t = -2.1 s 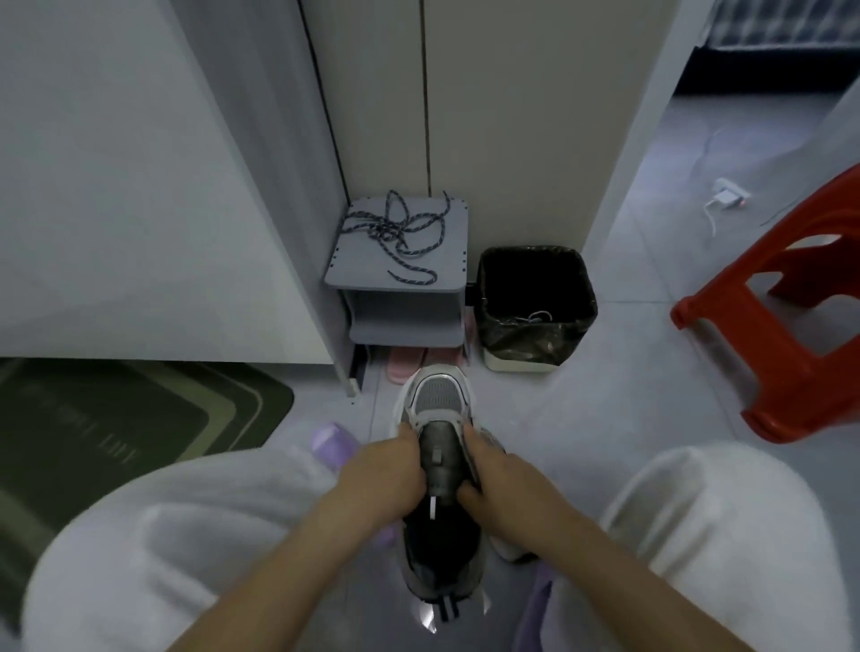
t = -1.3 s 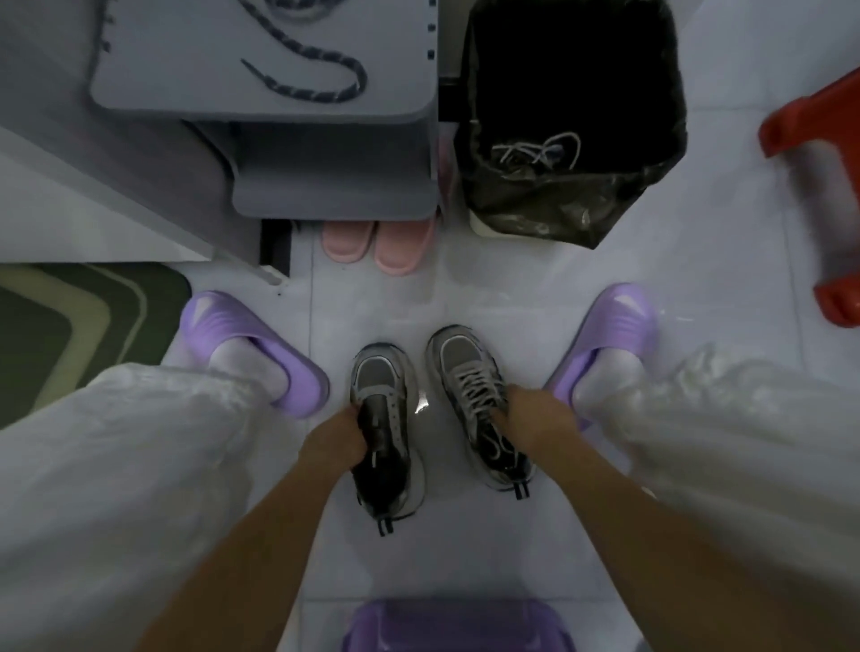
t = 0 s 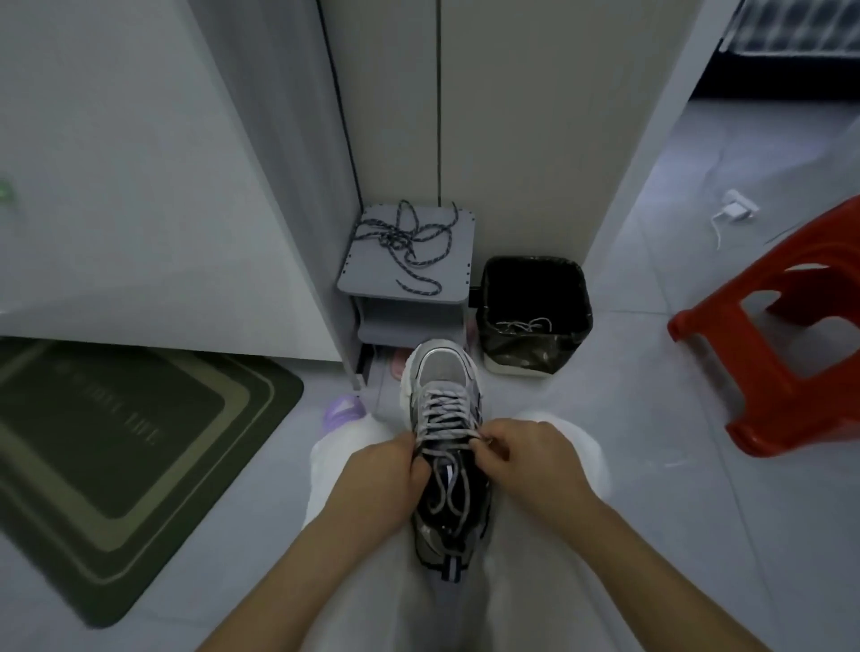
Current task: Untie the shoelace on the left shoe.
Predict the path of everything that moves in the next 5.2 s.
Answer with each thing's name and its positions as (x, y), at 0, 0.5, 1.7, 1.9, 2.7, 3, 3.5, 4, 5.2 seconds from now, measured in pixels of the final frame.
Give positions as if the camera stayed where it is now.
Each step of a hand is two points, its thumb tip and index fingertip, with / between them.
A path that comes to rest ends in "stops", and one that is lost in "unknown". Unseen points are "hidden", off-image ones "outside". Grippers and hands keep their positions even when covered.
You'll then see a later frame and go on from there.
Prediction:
grey laced sneaker: (446, 450) (457, 455) (450, 456) (456, 457) (457, 465) (456, 467) (454, 467) (454, 466) (449, 460)
light grey shoelace: (446, 433) (456, 438) (462, 422) (463, 423) (483, 422) (478, 418) (477, 418) (474, 416) (450, 422)
left hand: (426, 436)/(421, 446) (438, 452)/(440, 451) (459, 464)/(440, 437) (460, 450)/(464, 436) (466, 459)/(467, 440) (464, 477)/(441, 471) (441, 480)/(449, 459) (442, 477)/(450, 465) (452, 461)/(429, 441)
right hand: (471, 439)/(483, 456) (472, 445)/(473, 447) (498, 389)/(512, 408) (479, 400)/(490, 409) (539, 404)/(529, 414) (480, 446)/(483, 445) (498, 421)/(499, 432) (520, 408)/(520, 421) (440, 481)/(451, 472)

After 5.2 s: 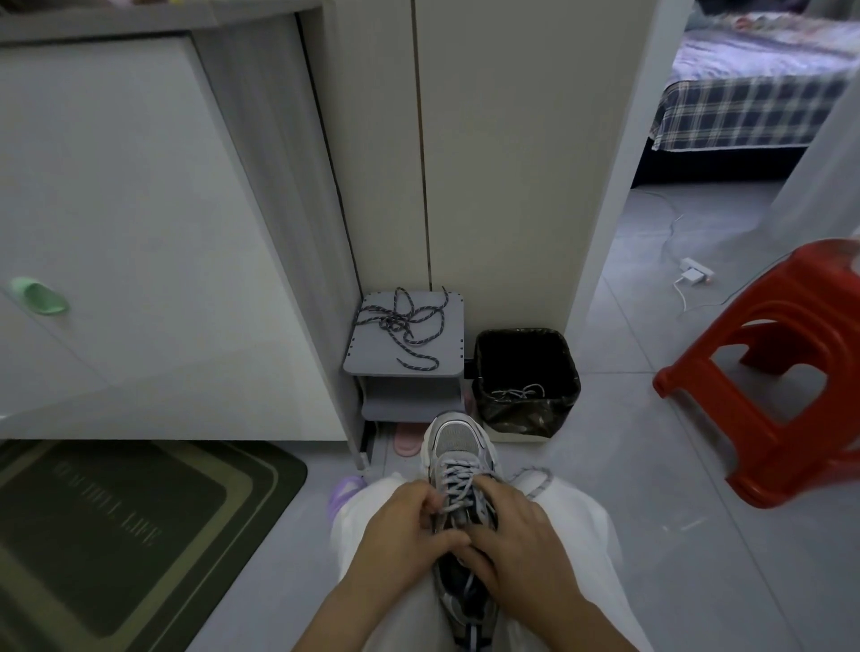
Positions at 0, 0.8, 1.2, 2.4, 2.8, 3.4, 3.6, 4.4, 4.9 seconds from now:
light grey shoelace: (460, 487) (451, 486) (454, 486) (429, 483) (435, 487) (437, 487) (430, 482) (460, 485) (458, 486)
left hand: (464, 525)/(442, 507) (422, 482)/(420, 494) (447, 503)/(428, 534) (392, 481)/(404, 480) (417, 494)/(423, 504) (412, 492)/(414, 505) (385, 481)/(389, 500) (449, 494)/(442, 490) (455, 525)/(438, 521)
right hand: (455, 548)/(465, 538) (455, 555)/(464, 545) (456, 543)/(466, 543) (456, 543)/(468, 540) (458, 531)/(463, 527) (456, 520)/(453, 511) (457, 514)/(453, 511) (470, 489)/(483, 495) (470, 486)/(489, 492)

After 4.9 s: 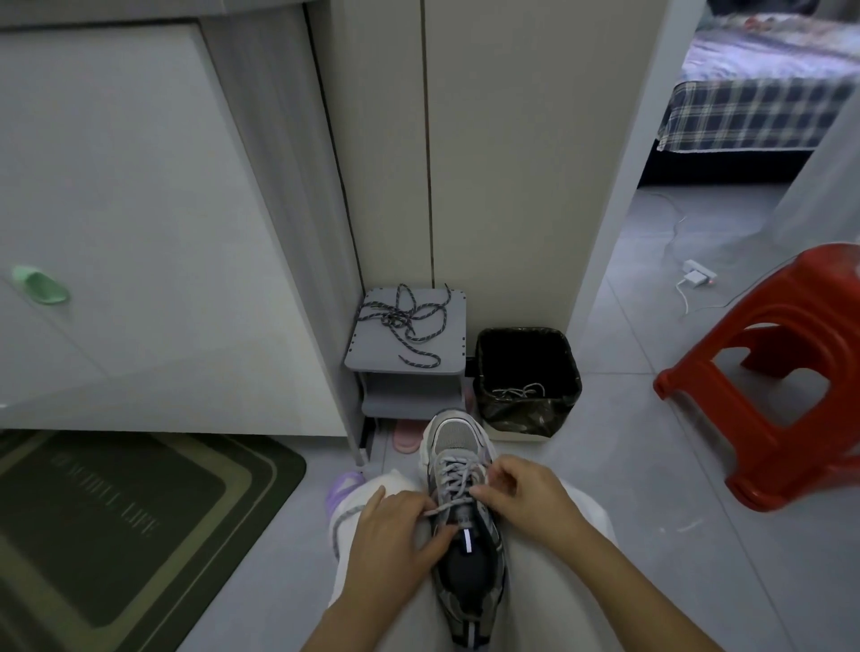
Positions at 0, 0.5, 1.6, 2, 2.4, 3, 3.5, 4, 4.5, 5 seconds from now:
light grey shoelace: (460, 484) (466, 483) (472, 480) (475, 477) (475, 476) (477, 474) (478, 475) (474, 474) (479, 481) (463, 479)
left hand: (456, 523)/(439, 518) (453, 533)/(441, 532) (451, 532)/(442, 528) (452, 534)/(442, 525) (456, 543)/(443, 496) (458, 546)/(444, 494) (446, 538)/(430, 474) (444, 523)/(435, 462) (439, 538)/(438, 492) (450, 502)/(452, 495)
right hand: (471, 484)/(490, 490) (477, 491)/(492, 496) (502, 465)/(502, 474) (510, 461)/(507, 475) (502, 465)/(501, 478) (487, 475)/(493, 487) (513, 463)/(514, 478) (510, 464)/(510, 482) (579, 438)/(565, 458) (464, 532)/(477, 509)

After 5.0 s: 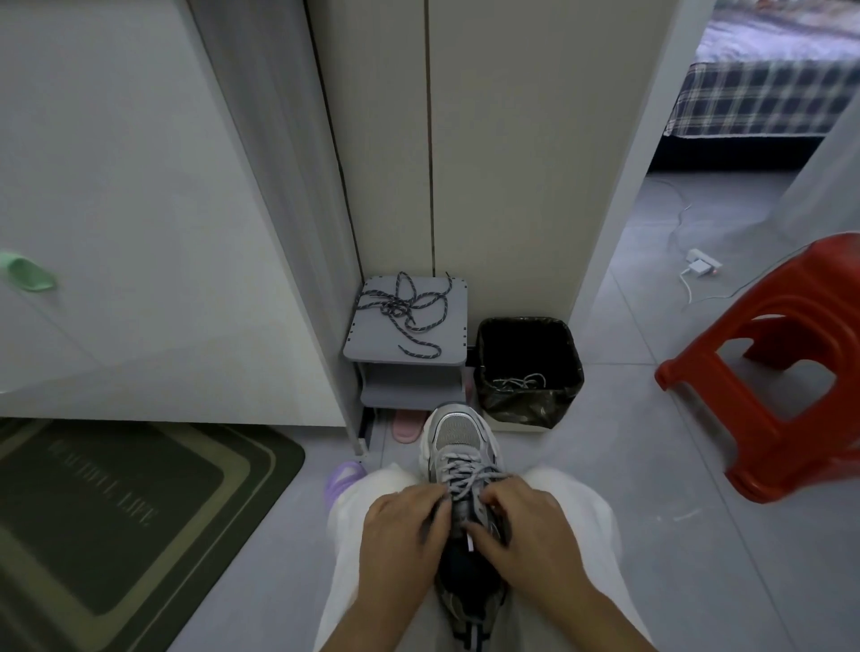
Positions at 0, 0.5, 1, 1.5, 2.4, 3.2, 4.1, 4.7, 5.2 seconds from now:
light grey shoelace: (465, 475) (467, 473) (466, 476) (467, 476) (463, 475) (465, 476) (464, 472) (457, 469) (447, 469)
left hand: (451, 499)/(454, 491) (440, 451)/(437, 465) (442, 475)/(437, 492) (448, 473)/(430, 494) (430, 456)/(428, 467) (444, 481)/(429, 526) (448, 486)/(426, 515) (428, 495)/(439, 497) (429, 491)/(433, 498)
right hand: (466, 529)/(480, 506) (490, 517)/(489, 493) (488, 527)/(487, 500) (487, 524)/(482, 498) (492, 501)/(488, 499) stops

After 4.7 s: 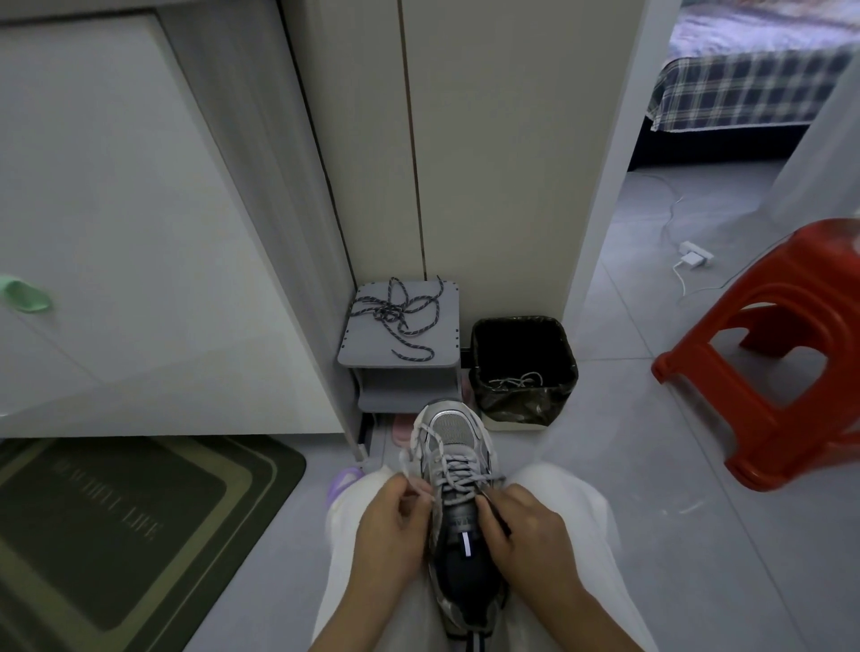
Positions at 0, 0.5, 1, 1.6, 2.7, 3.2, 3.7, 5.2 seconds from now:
light grey shoelace: (447, 468) (437, 468) (432, 469) (438, 468) (441, 468) (452, 471) (452, 469) (471, 465)
left hand: (420, 495)/(430, 496) (421, 490)/(424, 497) (379, 472)/(383, 493) (442, 511)/(443, 464) (440, 510)/(434, 468) (442, 512)/(434, 472) (440, 513)/(440, 479) (438, 515)/(428, 463)
right hand: (482, 496)/(478, 496) (482, 496)/(479, 495) (482, 496)/(477, 492) (468, 482)/(465, 477) (473, 469)/(493, 486) (507, 448)/(512, 466) (493, 445)/(498, 461) (493, 454)/(495, 469)

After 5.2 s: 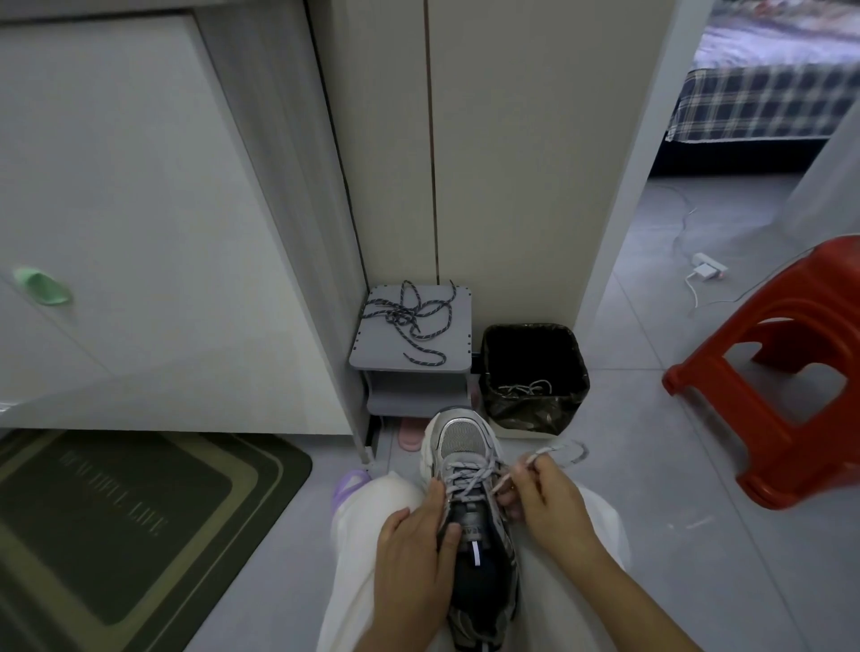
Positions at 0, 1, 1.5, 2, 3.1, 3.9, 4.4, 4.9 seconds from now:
light grey shoelace: (486, 473) (490, 472) (492, 470) (484, 474) (480, 473) (466, 471) stops
left hand: (454, 523)/(442, 470) (452, 521)/(442, 471) (451, 522)/(443, 472) (452, 517)/(449, 468) (459, 474)/(449, 473) (434, 459)/(440, 465) (454, 482)/(449, 476) (424, 454)/(430, 464)
right hand: (508, 464)/(510, 478) (507, 467)/(521, 485) (506, 457)/(518, 473) (496, 525)/(490, 510) (497, 521)/(491, 518) (495, 518)/(488, 512) (495, 508)/(488, 511) (495, 523)/(486, 507)

